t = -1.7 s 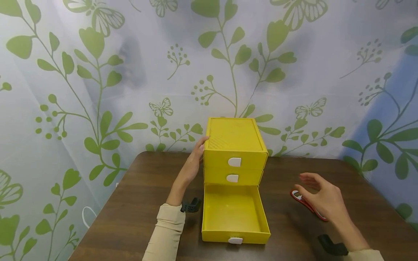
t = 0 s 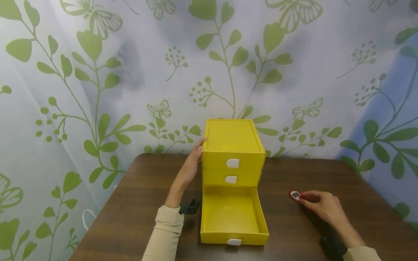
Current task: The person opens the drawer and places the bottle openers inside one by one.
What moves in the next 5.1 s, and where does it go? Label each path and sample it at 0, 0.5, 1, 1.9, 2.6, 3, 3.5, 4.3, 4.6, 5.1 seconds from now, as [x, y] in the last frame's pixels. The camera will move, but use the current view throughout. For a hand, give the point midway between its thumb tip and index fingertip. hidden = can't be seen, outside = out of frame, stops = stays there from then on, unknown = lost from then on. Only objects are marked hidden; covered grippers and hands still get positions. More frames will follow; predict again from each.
red bottle opener: [312, 205] [307, 203] [300, 198] [276, 191] [254, 200] [248, 201] [243, 202] [243, 204] [241, 208] [243, 209]
right hand: [304, 199] [300, 194] [293, 189] [268, 190] [248, 199] [240, 199] [237, 199] [238, 202] [239, 202] [241, 197]

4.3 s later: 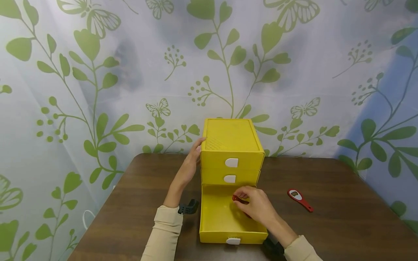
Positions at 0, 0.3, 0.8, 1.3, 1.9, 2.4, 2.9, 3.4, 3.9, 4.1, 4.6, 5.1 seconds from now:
red bottle opener: [299, 199] [299, 199] [299, 199] [299, 199] [299, 199] [299, 199] [299, 199] [299, 199] [297, 195] [297, 195] [296, 195] [294, 188]
right hand: [237, 201] [238, 201] [240, 196] [252, 187] [267, 177] [279, 173] [290, 175] [296, 182] [296, 188] [296, 190] [295, 191] [292, 185]

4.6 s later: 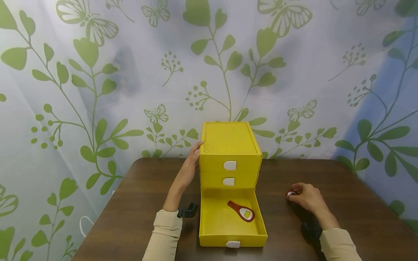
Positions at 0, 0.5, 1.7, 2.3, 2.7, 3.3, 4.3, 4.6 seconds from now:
red bottle opener: [294, 196] [292, 189] [282, 179] [263, 186] [250, 192] [237, 202] [235, 209] [234, 214]
right hand: [294, 192] [291, 186] [278, 173] [260, 182] [246, 190] [233, 200] stops

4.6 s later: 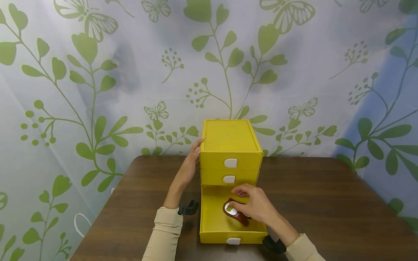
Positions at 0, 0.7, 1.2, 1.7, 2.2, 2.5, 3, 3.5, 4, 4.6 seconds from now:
yellow plastic drawer with white handle: [231, 215] [231, 215] [231, 215] [231, 215] [231, 215] [231, 215] [232, 216] [232, 214] [231, 208] [230, 201]
right hand: [233, 200] [234, 198] [236, 203] [240, 217] [243, 235] [243, 242] [241, 245] [241, 244] [242, 234] [238, 217]

